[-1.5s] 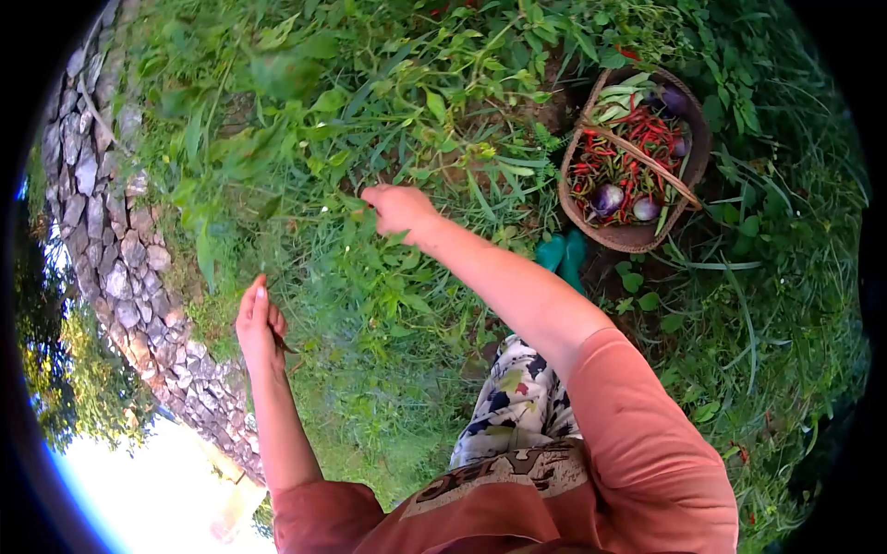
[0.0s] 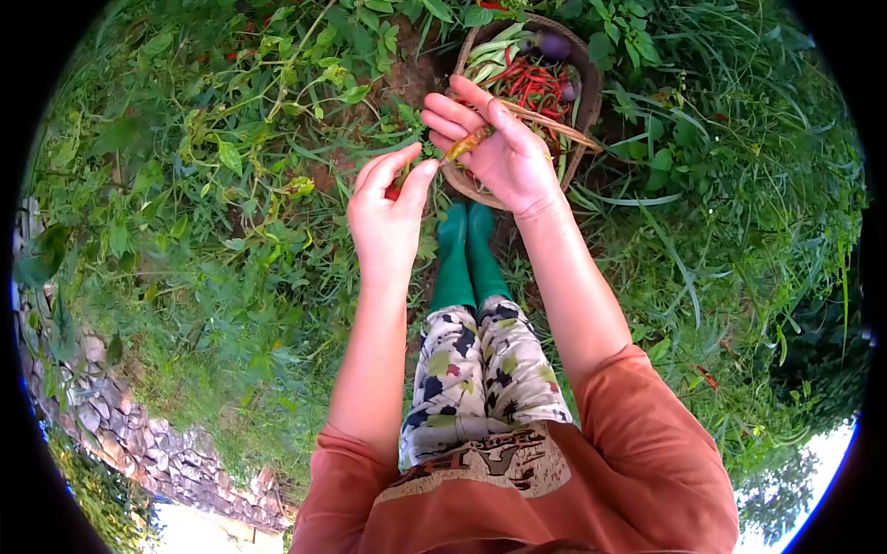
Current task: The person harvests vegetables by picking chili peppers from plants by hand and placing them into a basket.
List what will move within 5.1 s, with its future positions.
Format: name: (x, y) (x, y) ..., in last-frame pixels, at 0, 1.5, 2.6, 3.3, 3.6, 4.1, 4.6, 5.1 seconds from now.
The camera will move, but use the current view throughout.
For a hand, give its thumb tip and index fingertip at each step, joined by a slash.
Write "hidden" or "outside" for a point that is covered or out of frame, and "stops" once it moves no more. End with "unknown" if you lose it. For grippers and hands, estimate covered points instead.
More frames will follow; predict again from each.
curved red chili pepper: (392, 193) (523, 119) (504, 149) stops
small red chili pepper: hidden hidden hidden (262, 51) (253, 65) (260, 68) (269, 72) (210, 53)
left hand: (426, 168)/(412, 149) outside/(551, 27) (229, 122)/(235, 111) (183, 93)/(198, 76) (191, 89)/(213, 79) (207, 68)/(208, 63) (217, 75)/(234, 71) (210, 69)/(210, 58)
right hand: (503, 102)/(455, 83) (565, 48)/(538, 51) (551, 191)/(545, 180) (308, 104)/(298, 90) (250, 80)/(251, 73) (293, 73)/(291, 77) (362, 58)/(350, 75) (361, 72)/(347, 76)

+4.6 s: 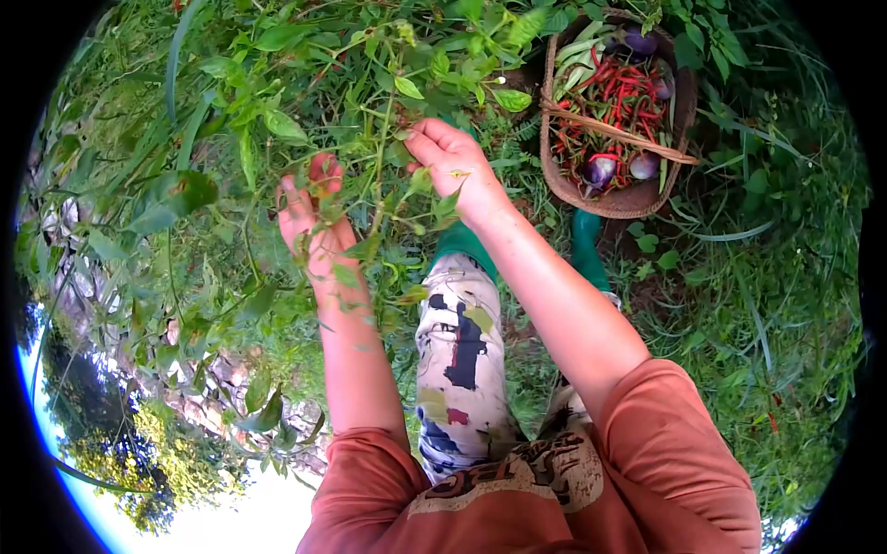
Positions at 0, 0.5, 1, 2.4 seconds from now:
small red chili pepper: (327, 166) (268, 161) hidden hidden
left hand: (281, 183)/(299, 161) (275, 174)/(273, 156) (270, 173)/(271, 160) (305, 127)/(311, 118)
right hand: (407, 135)/(403, 148) (411, 147)/(402, 149) (373, 141)/(364, 130) (347, 161)/(361, 137)

